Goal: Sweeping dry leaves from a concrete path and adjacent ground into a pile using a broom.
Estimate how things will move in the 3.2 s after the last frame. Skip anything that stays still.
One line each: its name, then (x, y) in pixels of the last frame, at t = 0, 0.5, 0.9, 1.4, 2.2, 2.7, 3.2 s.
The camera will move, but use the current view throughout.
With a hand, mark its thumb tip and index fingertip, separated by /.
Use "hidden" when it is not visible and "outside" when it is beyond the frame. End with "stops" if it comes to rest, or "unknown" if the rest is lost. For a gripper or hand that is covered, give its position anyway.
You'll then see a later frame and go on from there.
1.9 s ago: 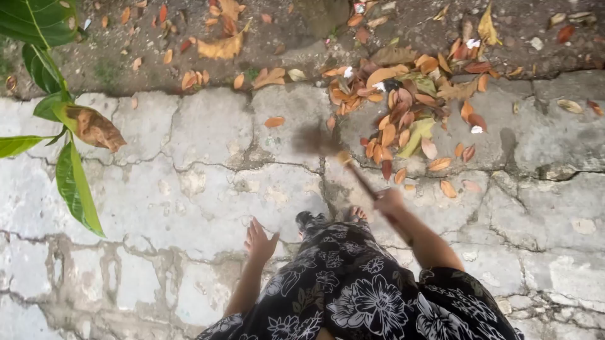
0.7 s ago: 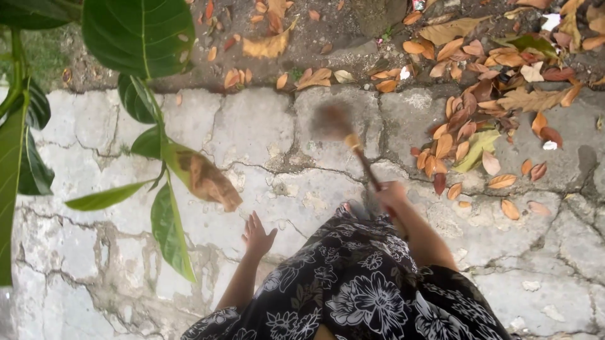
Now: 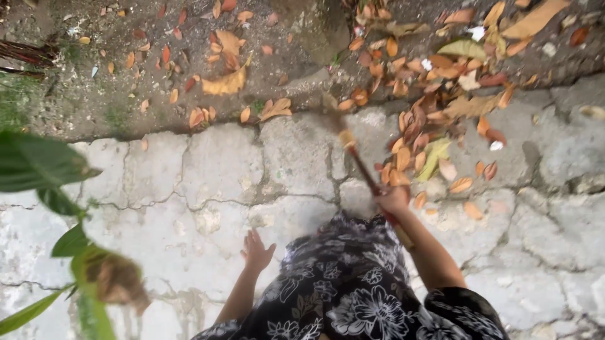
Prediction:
stick broom with red handle: (360, 165) (462, 95) (398, 133) (457, 92) (443, 82) (380, 133) (442, 100)
pile of dry leaves: (435, 99) (452, 67) (455, 62) (468, 51) (466, 46) (465, 55) (464, 59)
left hand: (276, 243)/(253, 227) (315, 223)/(289, 209) (320, 215)/(292, 204) (322, 220)/(294, 210) (322, 224)/(293, 214) (324, 219)/(296, 207) (321, 230)/(293, 219)
right hand: (369, 203)/(377, 195) (457, 153)/(463, 142) (416, 164)/(414, 156) (459, 146)/(463, 138) (434, 129)/(438, 134) (394, 161)/(398, 163) (445, 146)/(449, 144)

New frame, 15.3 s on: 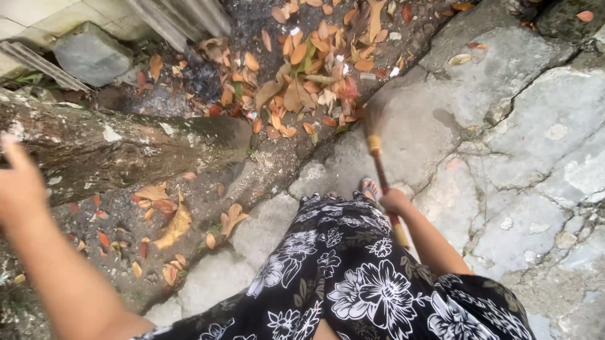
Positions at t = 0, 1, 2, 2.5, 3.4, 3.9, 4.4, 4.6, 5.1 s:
stick broom with red handle: (381, 173) (490, 236) (449, 208) (385, 198) (528, 100) (476, 47) (432, 28) outside outside
pile of dry leaves: (302, 80) (299, 72) (299, 72) (299, 72) (299, 72) (361, 7) (336, 8) outside (295, 63)
right hand: (383, 203)/(386, 201) (458, 264)/(464, 265) (423, 246)/(436, 234) (380, 237)/(384, 223) (495, 132)/(495, 129) (488, 88)/(483, 78) (435, 51)/(432, 52) (447, 28)/(439, 25) (484, 4)/(489, 2)

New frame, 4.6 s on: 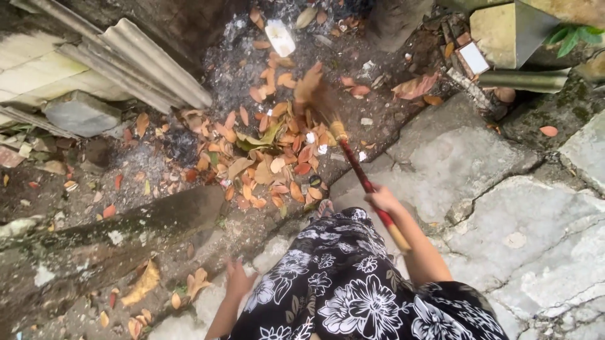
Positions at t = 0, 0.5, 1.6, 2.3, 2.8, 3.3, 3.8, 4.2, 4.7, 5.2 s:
stick broom with red handle: (354, 162) (434, 121) (425, 69) (364, 74) (510, 107) (444, 144) (429, 158) (404, 134) (388, 125) (426, 91)
pile of dry leaves: (265, 146) (268, 143) (268, 143) (295, 91) (272, 140) (272, 140) (272, 140) (278, 144) (276, 129) (281, 124)
left hand: (259, 271)/(240, 254) (262, 223)/(242, 214) (313, 187)/(293, 182) (316, 206)/(295, 201) (327, 193)/(307, 189) (321, 189)/(304, 183) (310, 255)/(291, 251) (284, 279)/(254, 281) (303, 258)/(268, 265) (344, 213)/(310, 215)
right hand: (367, 200)/(364, 189) (415, 163)/(422, 157) (435, 111)/(435, 96) (400, 104)/(384, 90) (504, 150)/(511, 139) (472, 178)/(461, 163) (426, 180)/(426, 178) (420, 167)/(416, 156) (402, 146)/(400, 148) (462, 128)/(457, 122)

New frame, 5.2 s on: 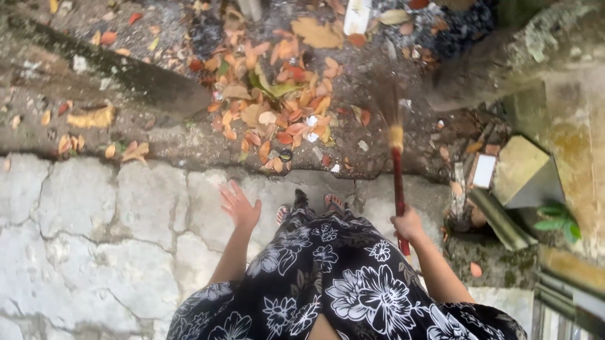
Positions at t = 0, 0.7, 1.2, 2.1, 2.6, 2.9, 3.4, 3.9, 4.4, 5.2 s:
stick broom with red handle: (397, 168) (364, 146) (373, 165) (349, 106) (307, 166) (336, 87) (319, 147) (316, 141) (327, 157) (349, 130)
pile of dry leaves: (269, 94) (261, 98) (263, 102) (247, 103) (261, 93) (258, 97) (251, 89) (266, 82) (255, 82) (259, 77)
left hand: (259, 202)/(231, 183) (252, 238)/(221, 233) (254, 261)/(221, 261) (249, 272)/(218, 275) (246, 282)/(214, 285) (249, 308)/(218, 316) (244, 278)/(214, 281) (242, 272)/(212, 274) (253, 287)/(225, 292) (249, 280)/(219, 283)
right hand: (393, 218)/(397, 210) (379, 183)/(380, 178) (399, 181)/(401, 179) (375, 144)/(374, 138) (337, 182)/(338, 178) (356, 116)/(358, 111) (346, 179)/(350, 175) (335, 167)/(340, 160) (358, 191)/(361, 183) (369, 168)/(373, 158)

